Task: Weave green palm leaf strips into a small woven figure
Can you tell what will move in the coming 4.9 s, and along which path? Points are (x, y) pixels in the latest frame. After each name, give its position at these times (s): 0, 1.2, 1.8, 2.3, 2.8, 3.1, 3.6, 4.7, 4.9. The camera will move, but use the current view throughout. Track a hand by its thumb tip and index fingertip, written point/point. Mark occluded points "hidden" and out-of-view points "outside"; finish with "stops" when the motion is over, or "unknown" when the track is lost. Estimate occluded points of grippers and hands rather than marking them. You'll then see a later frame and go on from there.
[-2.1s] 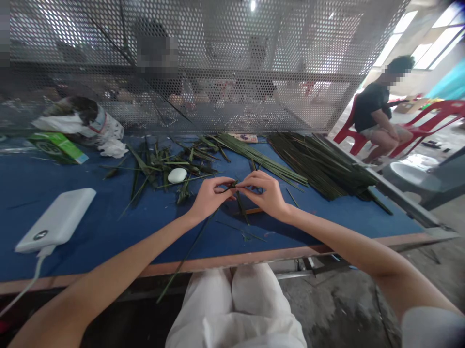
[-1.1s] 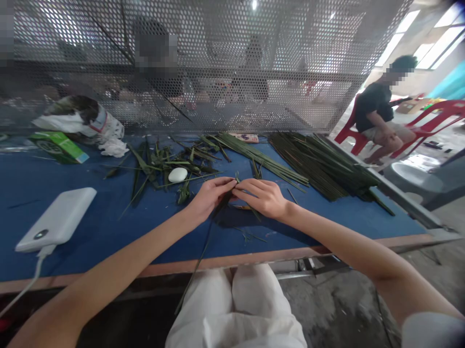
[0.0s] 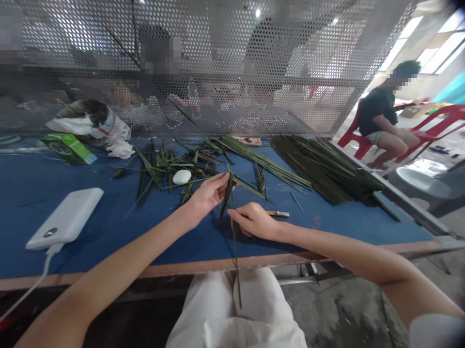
left hand: (233, 175)/(230, 176) (228, 173)/(226, 174) (228, 173)/(228, 174) (224, 170)/(237, 181) (235, 178)/(236, 176) (236, 178)/(238, 174) (234, 179)/(233, 177) (245, 198)/(242, 195) (245, 196)/(242, 193)
right hand: (228, 212)/(241, 232) (228, 234)/(242, 250) (228, 221)/(234, 240) (233, 200)/(235, 216) (231, 203)/(237, 220) (232, 205)/(236, 222) (231, 222)/(234, 232) (244, 189)/(244, 193) (246, 185)/(248, 191)

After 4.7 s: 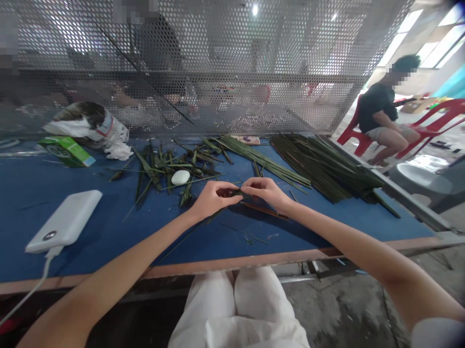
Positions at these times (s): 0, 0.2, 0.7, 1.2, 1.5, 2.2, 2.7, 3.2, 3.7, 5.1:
woven green palm leaf figure with long stem: (234, 192) (235, 192) (232, 190) (231, 187) (221, 188) (223, 184) (223, 184) (222, 183) (221, 185) (225, 187)
slim yellow utility knife: (263, 210) (263, 210) (263, 210) (263, 210) (263, 210) (263, 210) (263, 210) (263, 210) (263, 210) (250, 189)
left hand: (244, 197)/(241, 194) (243, 196)/(241, 193) (242, 193)/(240, 190) (239, 189)/(236, 187) (231, 176)/(231, 179) (228, 179)/(229, 177) (230, 179)/(229, 180) (224, 172)/(225, 178) (228, 180)/(225, 179) (231, 183)/(231, 183)
right hand: (242, 189)/(243, 193) (244, 185)/(246, 191) (245, 181)/(246, 187) (243, 186)/(243, 188) (247, 179)/(243, 183) (238, 194)/(242, 204) (238, 200)/(236, 201) (240, 194)/(237, 180) (247, 177)/(248, 171) (245, 181)/(239, 195)

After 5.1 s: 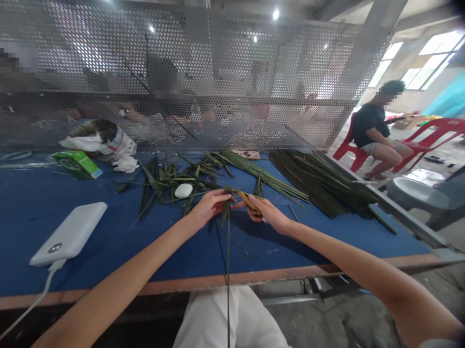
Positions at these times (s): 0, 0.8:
slim yellow utility knife: (252, 205) (255, 215)
right hand: (247, 196)/(241, 209) (245, 206)/(243, 213)

